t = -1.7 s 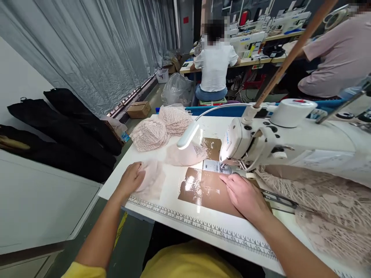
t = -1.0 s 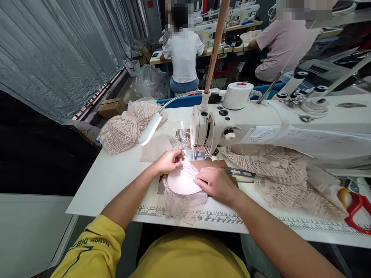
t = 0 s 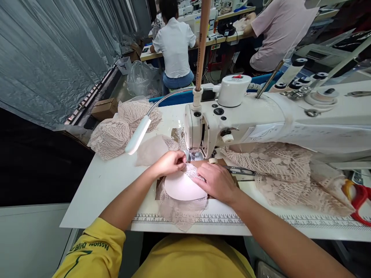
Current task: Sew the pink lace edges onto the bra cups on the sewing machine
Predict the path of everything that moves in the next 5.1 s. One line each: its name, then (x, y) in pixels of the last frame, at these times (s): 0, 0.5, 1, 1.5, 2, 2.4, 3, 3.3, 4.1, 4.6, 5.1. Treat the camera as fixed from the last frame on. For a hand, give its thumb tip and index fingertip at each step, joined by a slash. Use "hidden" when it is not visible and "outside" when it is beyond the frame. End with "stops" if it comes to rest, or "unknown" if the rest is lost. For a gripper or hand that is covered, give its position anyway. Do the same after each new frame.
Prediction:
pink lace bra cup: (184, 189) (187, 192) (183, 191) (181, 182) (182, 183) (182, 182) (182, 183) (181, 182) (179, 179) (178, 175) (176, 163)
left hand: (184, 165)/(184, 165) (187, 169)/(191, 168) (189, 174)/(194, 162) (184, 168)/(191, 162) (191, 175)/(193, 170) (190, 174)/(193, 169) (190, 173)/(193, 167) (188, 170)/(192, 165) (187, 169)/(195, 164) (186, 168)/(195, 165) (186, 166)/(194, 159)
right hand: (194, 176)/(200, 178) (197, 173)/(195, 170) (196, 172)/(194, 165) (203, 166)/(196, 163) (204, 168)/(194, 168) (203, 169)/(195, 169) (203, 168)/(195, 166) (204, 168)/(194, 164) (203, 168)/(194, 164) (203, 167)/(194, 164) (202, 167)/(193, 161)

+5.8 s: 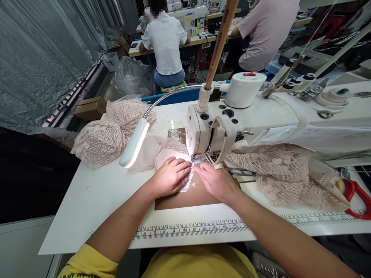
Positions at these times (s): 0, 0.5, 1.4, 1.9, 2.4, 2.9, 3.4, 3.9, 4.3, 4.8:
pink lace bra cup: (173, 161) (173, 159) (173, 161) (172, 158) (171, 155) (170, 152) (176, 173) (170, 170) (169, 167) (167, 160)
left hand: (188, 179)/(195, 170) (191, 177)/(195, 165) (191, 179)/(195, 168) (190, 174)/(196, 166) (186, 171)/(194, 165) (187, 170)/(191, 160) (189, 176)/(188, 173) (189, 179)/(196, 170) (188, 176)/(195, 168) (183, 172)/(193, 164)
right hand: (202, 171)/(193, 168) (204, 171)/(194, 165) (203, 185)/(195, 185) (203, 182)/(196, 182) (205, 173)/(194, 166) (204, 171)/(193, 165) (205, 170)/(197, 168) (205, 170)/(196, 168) (205, 179)/(196, 179) (203, 178)/(194, 175)

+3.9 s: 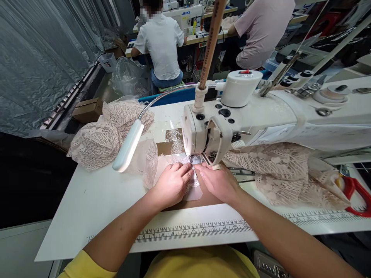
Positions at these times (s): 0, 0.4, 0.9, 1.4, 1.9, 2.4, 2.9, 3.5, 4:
pink lace bra cup: (168, 171) (167, 168) (165, 161) (161, 154) (153, 158) (170, 187) (172, 192) (174, 221) (175, 222)
metal thread snips: (241, 172) (241, 172) (241, 172) (241, 172) (236, 172) (230, 171) (216, 178) (192, 189) (185, 188)
left hand: (188, 180)/(194, 170) (186, 177)/(194, 169) (182, 173)/(191, 165) (176, 165)/(185, 157) (175, 166)/(177, 160) (184, 213)/(190, 197) (166, 174)/(167, 169) (177, 193)/(183, 188) (181, 196)/(178, 199)
right hand: (203, 171)/(195, 168) (204, 180)/(195, 179) (202, 179)/(193, 176) (197, 175)/(187, 168) (213, 179)/(203, 172) (250, 181)/(233, 170) unknown

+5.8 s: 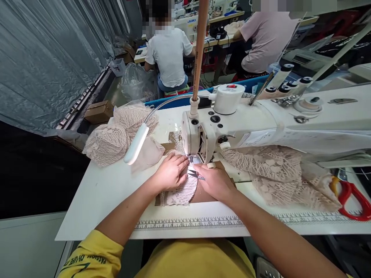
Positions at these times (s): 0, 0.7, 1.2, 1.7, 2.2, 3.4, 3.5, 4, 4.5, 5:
pink lace bra cup: (180, 185) (175, 176) (175, 175) (175, 206) (184, 217) (185, 216) (183, 218) (203, 209) (197, 217) (194, 214)
pink lace bra cup: (148, 154) (148, 154) (148, 154) (148, 154) (148, 154) (148, 154) (144, 163) (160, 186) (161, 191) (165, 202)
metal thread snips: (197, 175) (194, 176) (197, 173) (193, 180) (193, 182) (197, 172) (194, 190) (211, 193) (185, 180) (181, 178)
left hand: (187, 174)/(190, 161) (183, 168)/(188, 158) (183, 175)/(184, 162) (167, 185)/(166, 177) (184, 190)/(184, 186) (174, 181)/(171, 186) (160, 166)/(161, 164) (157, 170)/(158, 169) (159, 170)/(160, 173) (171, 183)/(171, 180)
right hand: (201, 176)/(192, 166) (200, 176)/(190, 166) (197, 173)/(190, 167) (186, 181)/(180, 170) (187, 186)/(180, 174) (194, 177)/(191, 169) (191, 192)/(181, 184) (221, 192)/(216, 197) (177, 185)/(175, 176) (173, 181)/(172, 182)

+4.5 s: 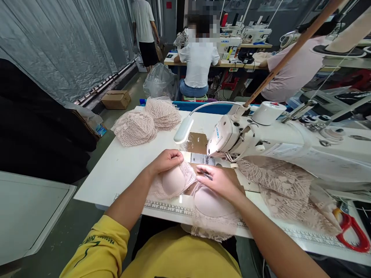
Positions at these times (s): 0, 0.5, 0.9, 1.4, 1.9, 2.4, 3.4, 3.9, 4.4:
pink lace bra cup: (173, 181) (175, 192) (176, 192) (178, 193) (176, 188) (183, 190) (180, 189) stops
metal thread snips: (205, 175) (201, 172) (205, 172) (204, 169) (197, 170) (202, 170) (203, 167) (203, 168) (203, 171)
left hand: (183, 160)/(182, 163) (192, 174)/(190, 172) (193, 172)/(191, 174) (195, 173)/(193, 176) (178, 171)/(178, 169) (192, 171)/(192, 170) (192, 168)/(193, 171) (194, 170)/(188, 170) (193, 174)/(193, 174)
right hand: (197, 176)/(195, 169) (195, 172)/(192, 174) (200, 172)/(194, 168) (197, 171)/(193, 167) (194, 174)/(197, 181) (195, 170)/(194, 171) (199, 169)/(194, 165) (199, 170)/(195, 167) (196, 173)/(193, 169)

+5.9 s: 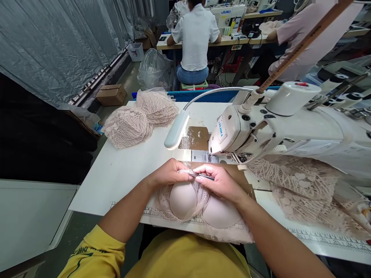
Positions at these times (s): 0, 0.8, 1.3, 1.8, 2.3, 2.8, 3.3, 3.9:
pink lace bra cup: (222, 214) (222, 214) (222, 214) (222, 214) (222, 214) (221, 222) (208, 220) (189, 217)
pink lace bra cup: (183, 199) (186, 201) (184, 198) (182, 197) (182, 197) (181, 206) (142, 209) (124, 204)
metal thread snips: (202, 176) (201, 175) (203, 172) (202, 174) (208, 168) (240, 202) (233, 192) (213, 194)
left hand: (194, 178)/(186, 182) (194, 180)/(188, 182) (193, 177)/(187, 177) (194, 175)/(195, 176) (194, 174)/(193, 177) (180, 187)/(180, 187) (135, 189)/(132, 195) (117, 186)/(112, 194)
right hand: (196, 178)/(191, 173) (193, 176)/(191, 173) (195, 171)/(194, 174) (198, 176)/(195, 172) (203, 171)/(201, 168) (230, 203)/(238, 209) (221, 197)/(219, 193) (201, 201)/(203, 187)

